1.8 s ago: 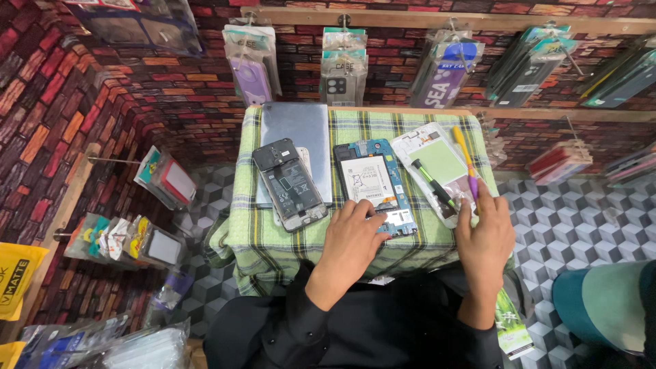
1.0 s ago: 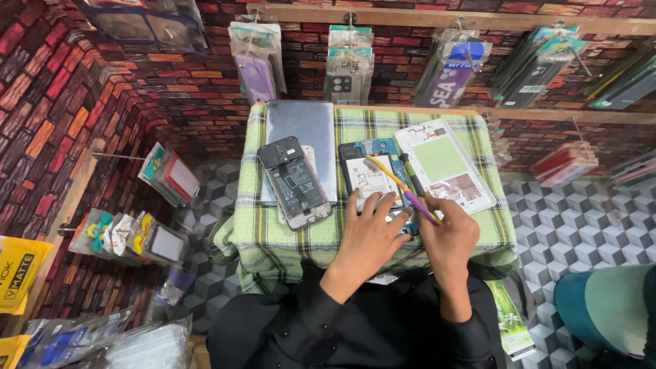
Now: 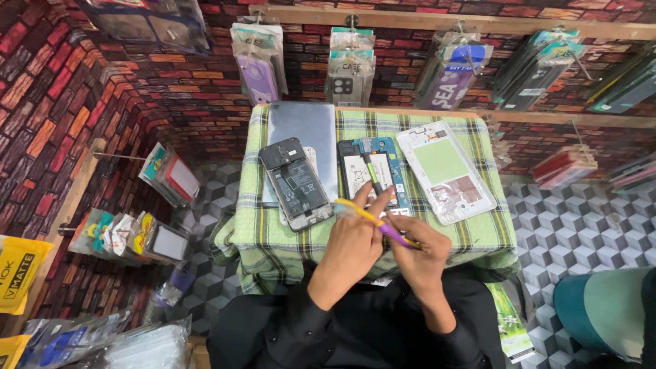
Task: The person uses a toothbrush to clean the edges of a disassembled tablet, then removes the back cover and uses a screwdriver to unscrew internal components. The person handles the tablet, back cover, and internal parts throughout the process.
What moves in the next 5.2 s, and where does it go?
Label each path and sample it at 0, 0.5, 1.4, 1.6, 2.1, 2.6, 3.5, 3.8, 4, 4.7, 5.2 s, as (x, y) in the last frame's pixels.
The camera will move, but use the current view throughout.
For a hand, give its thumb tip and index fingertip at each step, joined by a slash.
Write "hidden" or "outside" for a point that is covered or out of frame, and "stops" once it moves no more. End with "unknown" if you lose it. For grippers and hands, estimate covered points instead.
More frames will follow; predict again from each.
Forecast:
yellow and purple toothbrush: (381, 225) (437, 192) (456, 166) (451, 169) (459, 168) (448, 170) (424, 180) (433, 199) (455, 232) (455, 257) (514, 256)
green and black screwdriver: (373, 176) (333, 165) (342, 175) stops
left hand: (376, 229)/(387, 188) (340, 211)/(335, 174) (429, 239)/(426, 213) (426, 235)/(424, 216) (427, 235)/(425, 216) (425, 234)/(426, 215) (423, 235)/(419, 222) (424, 235)/(414, 201) (426, 235)/(412, 198) (426, 234)/(413, 197) (425, 232)/(415, 216)
right hand: (388, 227)/(393, 215) (443, 212)/(447, 209) (460, 197)/(464, 170) (453, 202)/(456, 172) (463, 203)/(465, 171) (454, 204)/(455, 174) (442, 217)/(428, 179) (458, 239)/(440, 201) (481, 270)/(458, 233) (481, 298)/(459, 257) (528, 281)/(526, 267)

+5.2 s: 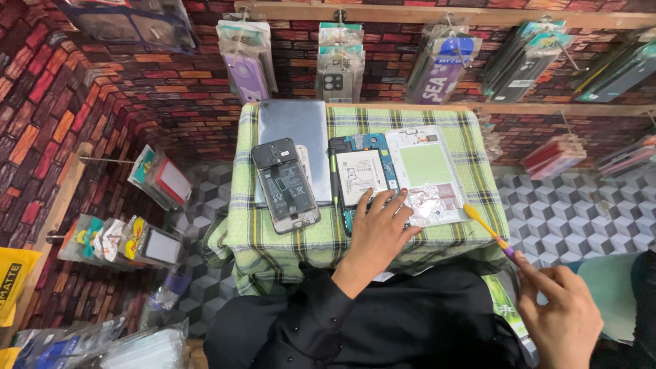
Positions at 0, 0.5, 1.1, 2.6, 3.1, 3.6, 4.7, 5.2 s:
yellow and purple toothbrush: (507, 250) (469, 179) (432, 167) (451, 165) (451, 164) (461, 170) (440, 166) (430, 166)
right hand: (522, 274)/(519, 260) (480, 200)/(475, 181) (433, 186)/(430, 168) (452, 181)/(452, 164) (454, 182)/(454, 164) (466, 190)/(463, 174) (442, 184)/(440, 165) (433, 184)/(431, 166)

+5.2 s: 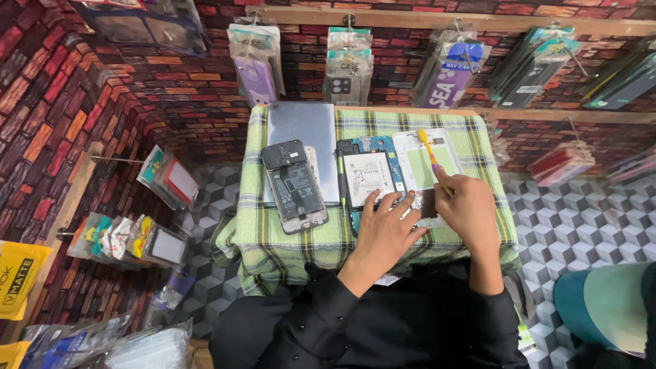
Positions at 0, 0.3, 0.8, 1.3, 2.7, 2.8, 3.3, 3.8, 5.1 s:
yellow and purple toothbrush: (436, 167) (426, 172) (429, 170) (418, 170) (516, 251) (534, 232) (480, 168) (480, 177) (480, 177)
green and black screwdriver: (341, 176) (341, 176) (341, 176) (341, 176) (341, 176) (341, 176) (341, 176) (338, 166) (334, 165)
left hand: (424, 231)/(414, 216) (424, 233)/(414, 214) (425, 232)/(414, 217) (424, 233)/(413, 218) (425, 230)/(414, 205) (425, 231)/(414, 205) (413, 222)/(411, 191) (355, 204)/(352, 193) (340, 200)/(332, 181)
right hand: (438, 185)/(436, 167) (428, 195)/(425, 176) (436, 191)/(429, 171) (424, 193)/(418, 171) (529, 278)/(532, 258) (542, 256)/(548, 241) (486, 190)/(486, 169) (456, 216)/(460, 201) (363, 247)/(358, 218)

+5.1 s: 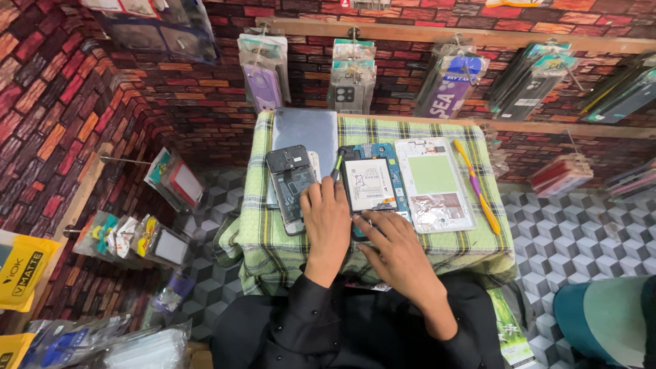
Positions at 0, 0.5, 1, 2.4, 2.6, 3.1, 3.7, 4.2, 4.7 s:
opened tablet with blue circuit board: (374, 188) (374, 189) (375, 192) (386, 213) (378, 203) (364, 193) (358, 200) (371, 201) (350, 205)
white tablet back cover: (434, 183) (434, 183) (434, 183) (434, 183) (436, 191) (554, 216) (412, 183) (419, 179) (394, 191)
left hand: (342, 203)/(335, 184) (343, 205)/(334, 175) (353, 195)/(341, 173) (383, 249)/(382, 213) (376, 242)/(369, 202) (363, 236)/(357, 195) (372, 242)/(363, 201) (384, 249)/(372, 200) (379, 250)/(369, 202)
right hand: (362, 249)/(358, 220) (363, 255)/(360, 220) (369, 255)/(363, 230) (437, 252)/(434, 227) (433, 252)/(433, 236) (626, 280)/(638, 270) (461, 226)/(475, 201) (450, 222)/(469, 193) (425, 230)/(444, 208)

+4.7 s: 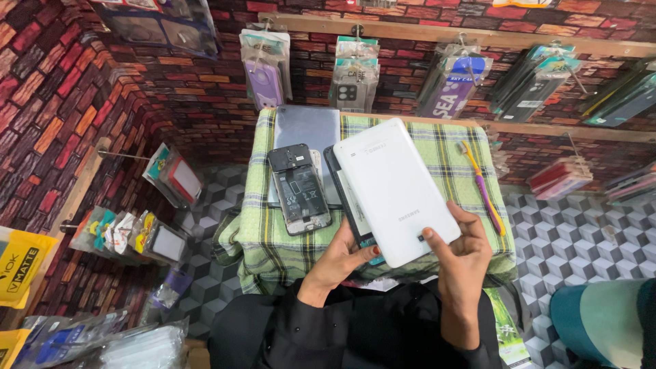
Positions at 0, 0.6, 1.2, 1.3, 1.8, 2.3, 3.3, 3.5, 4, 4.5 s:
white tablet back cover: (396, 192) (383, 201) (378, 200) (378, 200) (371, 216) (360, 222) (414, 243) (404, 237) (404, 234) (393, 254)
left hand: (379, 250)/(369, 202) (381, 257)/(372, 207) (376, 252)/(373, 207) (375, 251)/(373, 206) (371, 236)/(364, 207) (343, 219)/(318, 194) (373, 244)/(375, 237) (360, 232)/(367, 227) (359, 255)/(361, 248) (379, 238)/(383, 255)
right hand: (426, 231)/(445, 209) (422, 230)/(435, 211) (403, 265)/(426, 212) (403, 264)/(425, 213) (398, 285)/(414, 212) (405, 276)/(404, 216) (472, 215)/(489, 192) (468, 211)/(471, 188) (464, 220)/(454, 201) (416, 242)/(426, 202)

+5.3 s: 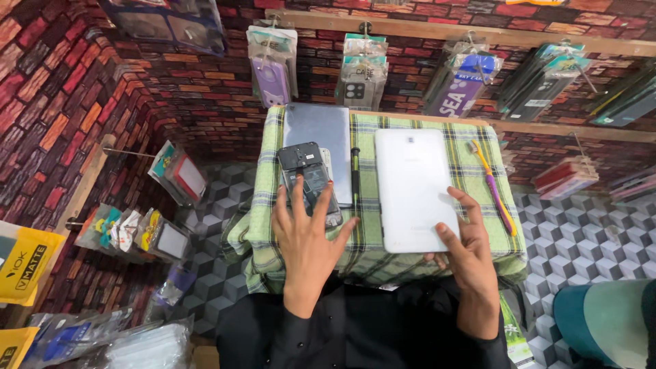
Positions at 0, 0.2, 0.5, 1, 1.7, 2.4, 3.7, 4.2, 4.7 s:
white tablet back cover: (415, 190) (421, 188) (414, 190) (345, 171) (312, 161) (304, 155) (294, 153) (296, 154) (319, 168)
opened black smartphone with white backing: (310, 183) (305, 181) (300, 177) (277, 168) (291, 164) (276, 162) (267, 161) (268, 160) (283, 167)
large blue-grey tablet: (321, 139) (321, 139) (321, 139) (321, 139) (321, 139) (321, 139) (317, 156) (320, 182) (414, 171)
left hand: (351, 221)/(329, 188) (343, 215)/(326, 183) (332, 218)/(318, 181) (294, 203)/(277, 174) (330, 214)/(309, 173) (302, 202)/(283, 170) (292, 203)/(272, 169) (297, 202)/(278, 168) (311, 214)/(309, 174)
right hand: (440, 225)/(449, 192) (445, 220)/(453, 193) (440, 218)/(445, 191) (367, 192)/(368, 172) (328, 177)/(330, 150) (328, 207)/(325, 168) (327, 134)/(346, 77) (345, 133)/(344, 107) (453, 115)/(457, 96)

